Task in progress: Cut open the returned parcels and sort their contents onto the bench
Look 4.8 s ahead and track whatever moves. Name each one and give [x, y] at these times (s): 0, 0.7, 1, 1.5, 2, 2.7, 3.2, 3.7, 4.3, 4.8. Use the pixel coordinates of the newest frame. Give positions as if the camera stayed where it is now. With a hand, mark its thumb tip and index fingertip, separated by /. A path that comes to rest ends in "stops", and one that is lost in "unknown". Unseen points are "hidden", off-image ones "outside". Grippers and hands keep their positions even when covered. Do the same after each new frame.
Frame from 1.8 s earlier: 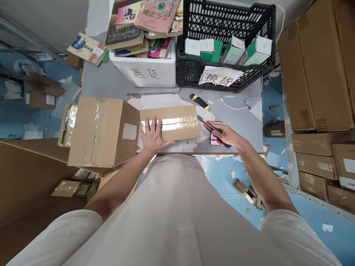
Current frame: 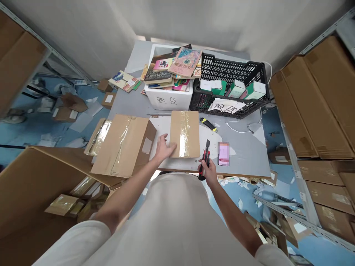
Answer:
red and black utility knife: [205, 160] [214, 137] [214, 135] [217, 149] [221, 148] [221, 154] [219, 163] [219, 164] [218, 158] [214, 154]
left hand: [175, 144]/[168, 134] [167, 141]/[160, 137] [168, 147]/[160, 134] [183, 154]/[176, 131] stops
right hand: [202, 159]/[202, 158] [211, 137]/[212, 135] [211, 136]/[212, 135] [214, 147]/[216, 138] [217, 147]/[215, 138] [215, 152]/[213, 143] [212, 159]/[214, 147] [214, 161]/[216, 150] [211, 160]/[216, 157] [211, 155]/[213, 152]

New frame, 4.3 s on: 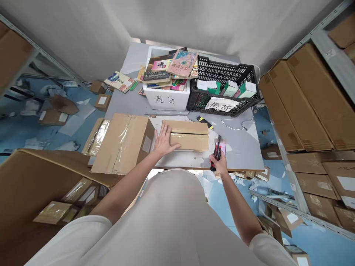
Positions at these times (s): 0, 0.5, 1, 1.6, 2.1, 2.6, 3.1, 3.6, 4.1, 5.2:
small taped cardboard box: [185, 136] [184, 134] [185, 142] [185, 134] [185, 138] [181, 137] [178, 132] [180, 135] [182, 133] [182, 126]
white foam wrapping sheet: hidden hidden [185, 132] [185, 132] [185, 132] [180, 134] [177, 136] [182, 136] [182, 137] hidden
left hand: [180, 145]/[171, 127] [169, 147]/[161, 135] [160, 157]/[168, 154] [174, 156]/[179, 144] [176, 153]/[164, 133] [175, 155]/[161, 134] [176, 155]/[162, 134] [174, 156]/[159, 135] [173, 156]/[158, 137] [178, 144]/[160, 126]
right hand: [210, 155]/[214, 152] [210, 150]/[211, 148] [208, 149]/[209, 144] [200, 115]/[205, 107] [206, 144]/[203, 139] unknown

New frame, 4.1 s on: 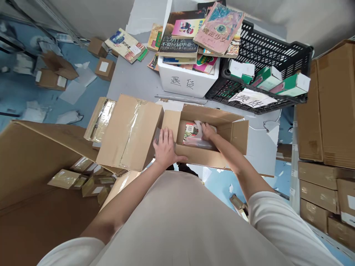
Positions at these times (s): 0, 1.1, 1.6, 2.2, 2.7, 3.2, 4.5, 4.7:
small taped cardboard box: [204, 136] [207, 128] [223, 184] stops
book with US flag and Statue of Liberty cover: [197, 135] hidden [269, 108] [179, 117] [200, 82] [256, 103] [230, 155] [221, 143]
white foam wrapping sheet: [200, 134] hidden [241, 152] [210, 77] [169, 93] [140, 117] [150, 113] [150, 113]
left hand: [186, 155]/[171, 130] [194, 143]/[176, 118] [219, 158]/[210, 130] [172, 145]/[167, 121] [127, 103]/[125, 71] [113, 106]/[73, 85] [212, 150]/[217, 135] [214, 151]/[226, 151]

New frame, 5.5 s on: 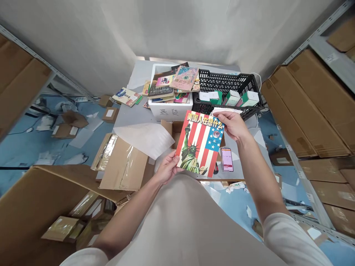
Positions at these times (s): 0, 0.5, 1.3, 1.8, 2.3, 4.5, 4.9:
small taped cardboard box: [173, 134] [173, 134] [173, 134] [173, 134] [173, 134] outside [221, 210]
book with US flag and Statue of Liberty cover: [200, 143] [189, 139] [186, 129] [181, 90] [179, 77] hidden hidden
white foam wrapping sheet: [146, 138] [146, 138] [146, 138] [146, 138] [145, 134] hidden [250, 245]
left hand: [181, 157]/[184, 150] [186, 157]/[191, 151] [171, 148]/[170, 146] [162, 132]/[160, 124] [140, 146]/[150, 133] unknown
right hand: [217, 115]/[214, 115] [205, 118]/[197, 109] [201, 115]/[200, 108] [188, 103]/[192, 94] [186, 87]/[190, 80] outside outside

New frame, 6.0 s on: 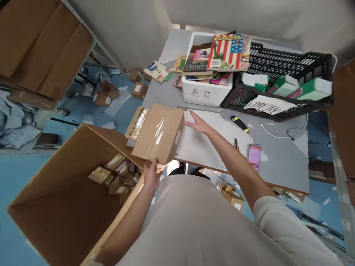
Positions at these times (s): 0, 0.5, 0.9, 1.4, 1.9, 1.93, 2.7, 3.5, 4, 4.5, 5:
large taped cardboard box with white label: [159, 134] [163, 134] [206, 135] [212, 134] [210, 133] [211, 133] [206, 136] [208, 140] [207, 136] [207, 135] [209, 138]
right hand: [185, 122]/[189, 111] [190, 118]/[191, 119] unknown

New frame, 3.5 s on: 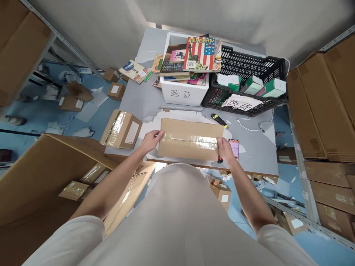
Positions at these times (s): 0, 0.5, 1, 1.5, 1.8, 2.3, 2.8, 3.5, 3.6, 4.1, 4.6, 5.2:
red and black utility knife: [220, 157] [220, 157] [220, 157] [220, 157] [220, 157] [220, 157] [220, 157] [219, 147] [218, 148] [172, 125] [174, 124] [237, 143]
large taped cardboard box with white label: [190, 140] [189, 135] [189, 135] [191, 137] [188, 132] [188, 133] [189, 136] [188, 130] [188, 129] [188, 129] [187, 127] [192, 134]
left hand: [163, 134]/[162, 137] [161, 131]/[164, 135] [167, 150]/[166, 144] [164, 130]/[163, 137] [166, 123]/[164, 132] [166, 150]/[165, 144] [163, 132]/[162, 136] [163, 127]/[160, 128] [166, 133]/[161, 126] [173, 144]/[172, 134] [174, 143]/[172, 133] [176, 145]/[175, 135]

